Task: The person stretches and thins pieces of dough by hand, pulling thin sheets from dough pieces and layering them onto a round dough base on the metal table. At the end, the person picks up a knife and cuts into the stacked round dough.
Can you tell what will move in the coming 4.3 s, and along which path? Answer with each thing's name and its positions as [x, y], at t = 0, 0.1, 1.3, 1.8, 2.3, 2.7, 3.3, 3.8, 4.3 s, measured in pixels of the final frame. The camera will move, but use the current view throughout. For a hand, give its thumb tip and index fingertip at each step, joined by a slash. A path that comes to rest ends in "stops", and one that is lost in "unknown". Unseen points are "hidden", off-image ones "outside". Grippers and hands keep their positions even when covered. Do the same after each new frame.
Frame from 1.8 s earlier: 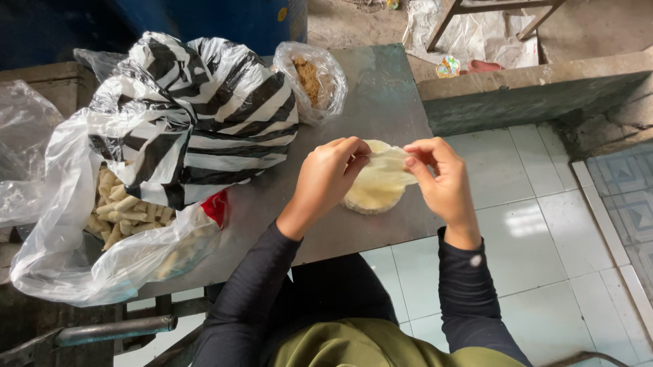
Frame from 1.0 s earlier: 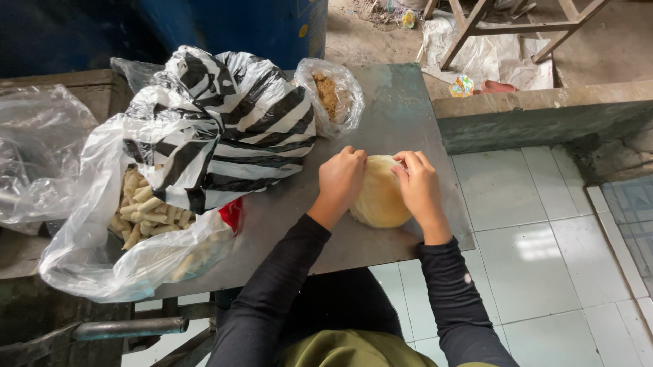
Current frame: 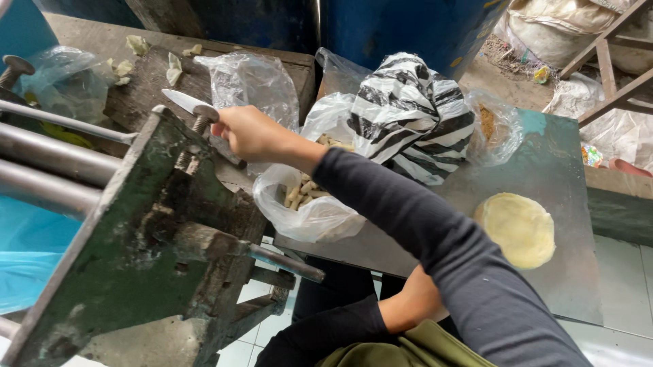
kitchen knife: [194, 105] [192, 104] [587, 110] [581, 272] [593, 279] [577, 268] [528, 245] stops
left hand: [469, 278]/[479, 264] [464, 281]/[471, 270] [456, 257]/[465, 234] [505, 239]/[513, 208] [537, 256]/[549, 214] [560, 189]/[609, 157] [475, 219]/[540, 226] [471, 222]/[537, 230] [472, 221]/[534, 230]
right hand: [216, 130]/[205, 128] [210, 123]/[208, 116] [571, 147]/[549, 143] [569, 292]/[559, 297] [583, 304]/[564, 300] [554, 294]/[574, 293] [518, 275]/[538, 248] [517, 275]/[532, 247] [519, 275]/[533, 246]

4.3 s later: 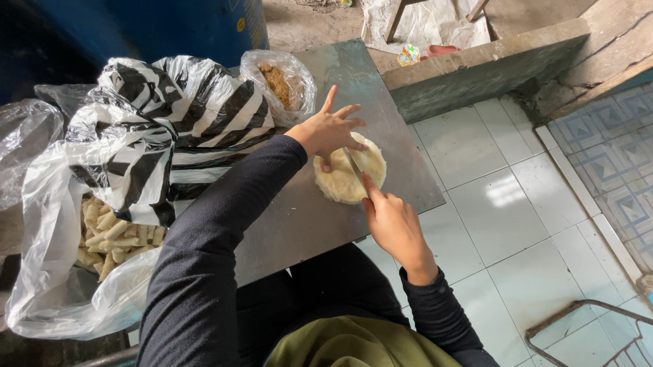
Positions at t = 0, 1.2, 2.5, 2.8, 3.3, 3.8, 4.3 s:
kitchen knife: [358, 171] [347, 158] [348, 166] [352, 166] [351, 165] [356, 174] [355, 171]
right hand: [366, 202]/[364, 171] [356, 186]/[354, 157] [357, 192]/[355, 160] [362, 196]/[360, 168] [364, 195]/[358, 164] [366, 207]/[363, 178] [362, 205]/[361, 173]

